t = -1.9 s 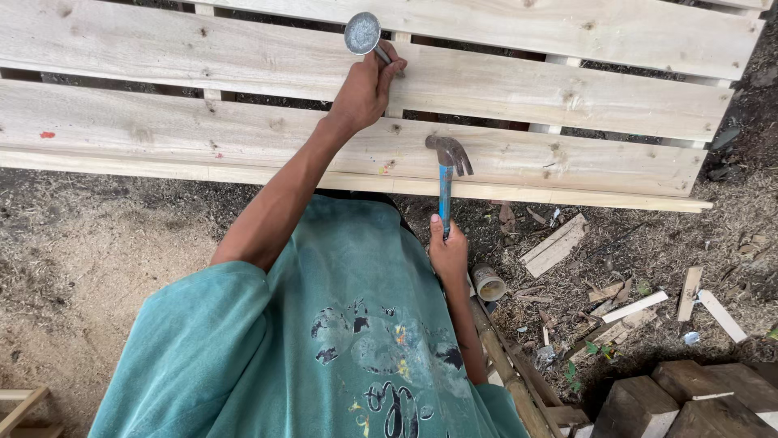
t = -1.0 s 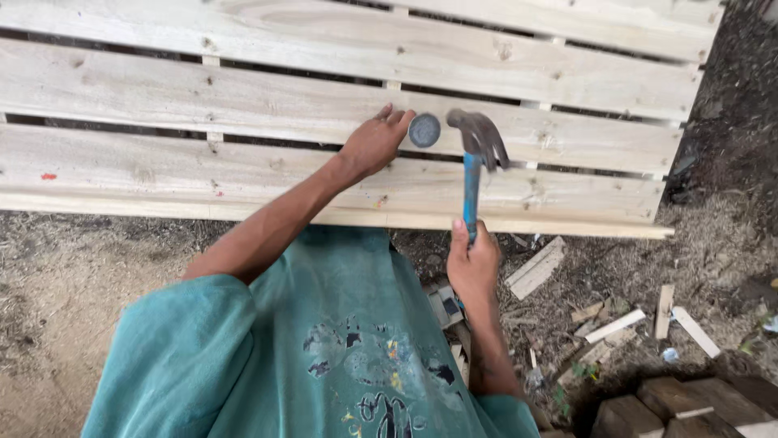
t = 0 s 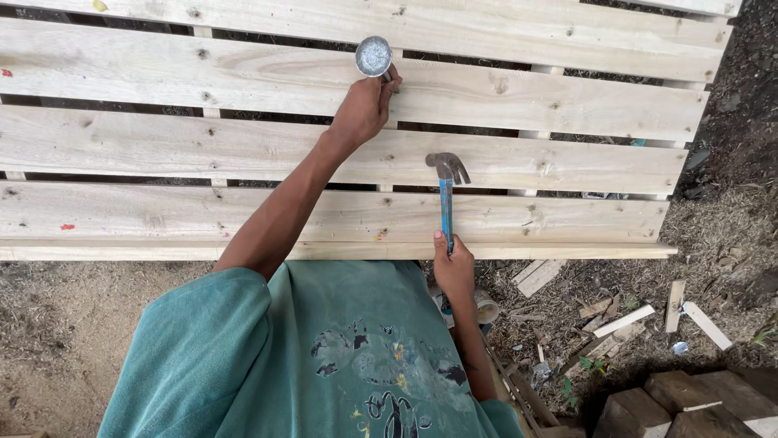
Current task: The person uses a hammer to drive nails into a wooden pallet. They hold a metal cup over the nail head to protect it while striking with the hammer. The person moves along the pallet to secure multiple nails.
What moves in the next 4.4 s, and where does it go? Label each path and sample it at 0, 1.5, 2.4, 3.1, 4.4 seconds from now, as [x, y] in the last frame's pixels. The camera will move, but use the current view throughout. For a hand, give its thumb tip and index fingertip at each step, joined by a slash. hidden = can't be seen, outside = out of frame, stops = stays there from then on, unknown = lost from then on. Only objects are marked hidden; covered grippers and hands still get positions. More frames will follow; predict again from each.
claw hammer with blue handle: [446, 202] [451, 149] [666, 124] [469, 66] outside
metal nail punch with round flared head: [377, 62] outside outside outside outside
left hand: [395, 81]/[393, 86] outside [397, 24]/outside outside outside
right hand: [437, 232]/[438, 249] [443, 182]/[442, 204] [574, 160]/[543, 166] [460, 96]/[459, 123] outside

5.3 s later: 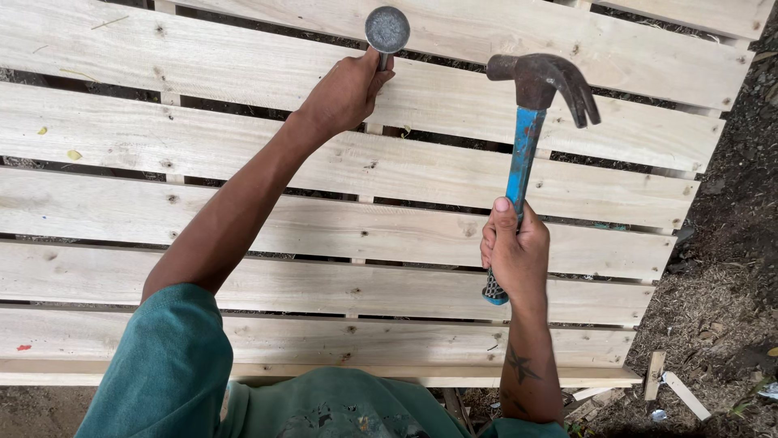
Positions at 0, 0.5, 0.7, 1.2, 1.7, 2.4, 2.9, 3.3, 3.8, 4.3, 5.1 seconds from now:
claw hammer with blue handle: [524, 152] [497, 126] [509, 147] [442, 161] [442, 152] [490, 2] [504, 45] outside [513, 17] [462, 90] outside
metal nail punch with round flared head: [387, 38] [409, 63] [409, 68] outside outside outside outside outside outside outside outside
left hand: [388, 71]/[383, 68] [392, 91]/[396, 68] [380, 86]/[390, 65] outside outside outside outside outside outside outside outside
right hand: [502, 201]/[496, 228] [469, 177]/[469, 207] [474, 197]/[469, 221] [433, 186]/[434, 210] [430, 176]/[432, 202] [470, 67]/[476, 111] [485, 92]/[485, 134] [482, 66]/[487, 113] [480, 73]/[477, 109] [452, 114]/[455, 146] outside

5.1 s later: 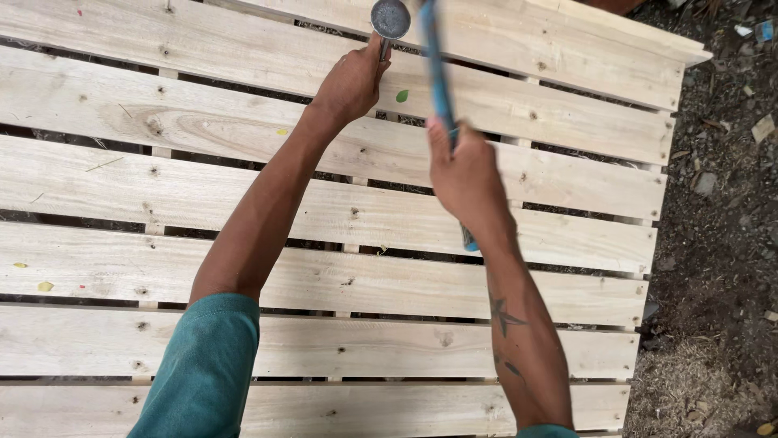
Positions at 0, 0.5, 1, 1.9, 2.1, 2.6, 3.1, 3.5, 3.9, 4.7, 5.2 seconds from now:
claw hammer with blue handle: [439, 85] [488, 363] outside outside outside outside outside outside outside outside outside
metal nail punch with round flared head: [388, 26] [282, 231] outside outside outside outside outside outside outside outside outside
left hand: [386, 67]/[386, 49] [343, 224]/[337, 219] outside outside outside outside outside outside outside outside outside
right hand: [432, 127]/[434, 161] [479, 393]/[475, 414] outside outside outside outside outside outside outside outside outside

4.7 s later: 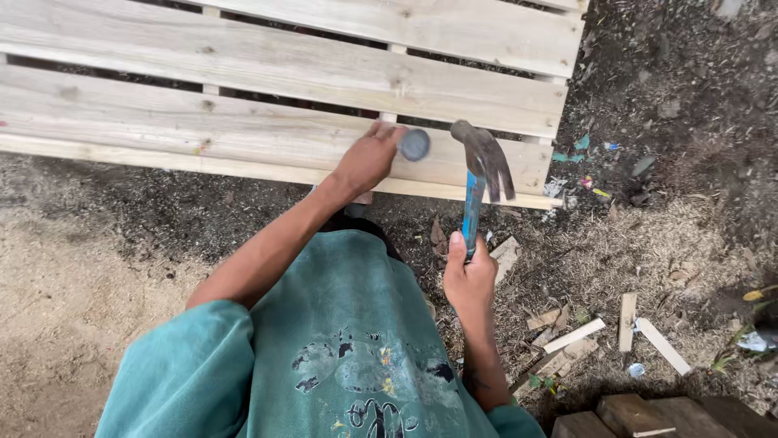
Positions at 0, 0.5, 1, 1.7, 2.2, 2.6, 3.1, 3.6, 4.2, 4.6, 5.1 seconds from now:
claw hammer with blue handle: [473, 201] [441, 200] [449, 182] [474, 131] [444, 131] [465, 96] [474, 26] [488, 30] [471, 31] outside outside
metal nail punch with round flared head: [411, 145] [367, 63] [392, 57] [384, 40] outside outside [430, 5] outside outside outside outside
left hand: [385, 149]/[403, 131] [393, 79]/[388, 82] [398, 76]/[396, 75] [394, 62]/[398, 58] outside outside/[400, 5] [415, 11]/outside outside outside outside outside
right hand: [453, 235]/[452, 240] [432, 229]/[431, 251] [443, 213]/[439, 232] [461, 165]/[457, 180] [432, 161]/[427, 185] [451, 130]/[446, 154] [473, 82]/[478, 107] [480, 66]/[478, 94] [466, 56]/[466, 90] outside outside

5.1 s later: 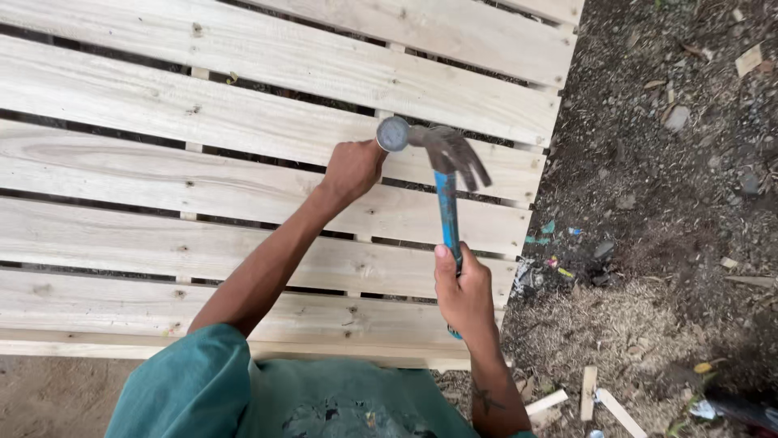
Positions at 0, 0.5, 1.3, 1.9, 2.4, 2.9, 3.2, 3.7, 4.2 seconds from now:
claw hammer with blue handle: [447, 207] [435, 195] [666, 120] [454, 133] [446, 131] [445, 122] [452, 102] [501, 41] [524, 7]
metal nail punch with round flared head: [390, 136] [371, 47] [389, 44] outside outside outside outside outside outside
left hand: [382, 143]/[381, 141] [388, 64]/[379, 77] [394, 64]/[382, 72] [382, 9]/[377, 11] outside outside outside outside outside
right hand: [435, 242]/[436, 258] [428, 217]/[429, 240] [567, 158]/[542, 170] [448, 156]/[449, 180] [441, 154]/[442, 178] [440, 142]/[441, 173] [445, 128]/[446, 158] [493, 89]/[489, 122] [500, 52]/[495, 88]

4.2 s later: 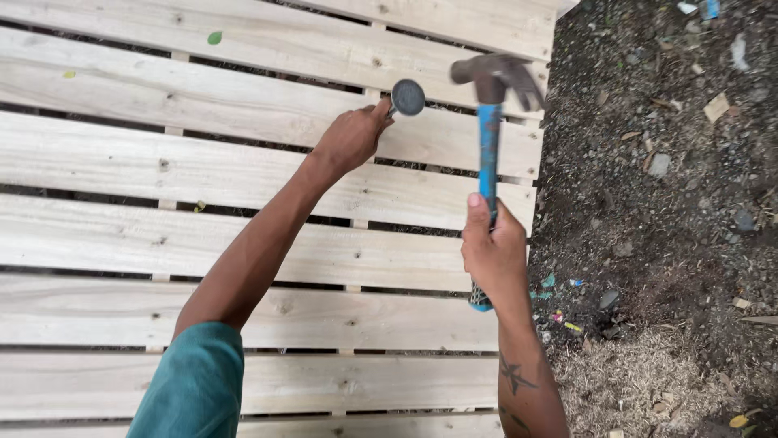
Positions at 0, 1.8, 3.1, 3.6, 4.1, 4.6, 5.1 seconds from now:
claw hammer with blue handle: [487, 155] [538, 309] outside outside outside outside outside
metal nail punch with round flared head: [404, 101] hidden outside outside [500, 436] [500, 428] [499, 426]
right hand: [467, 197]/[467, 226] [533, 344]/[531, 367] outside outside outside outside outside

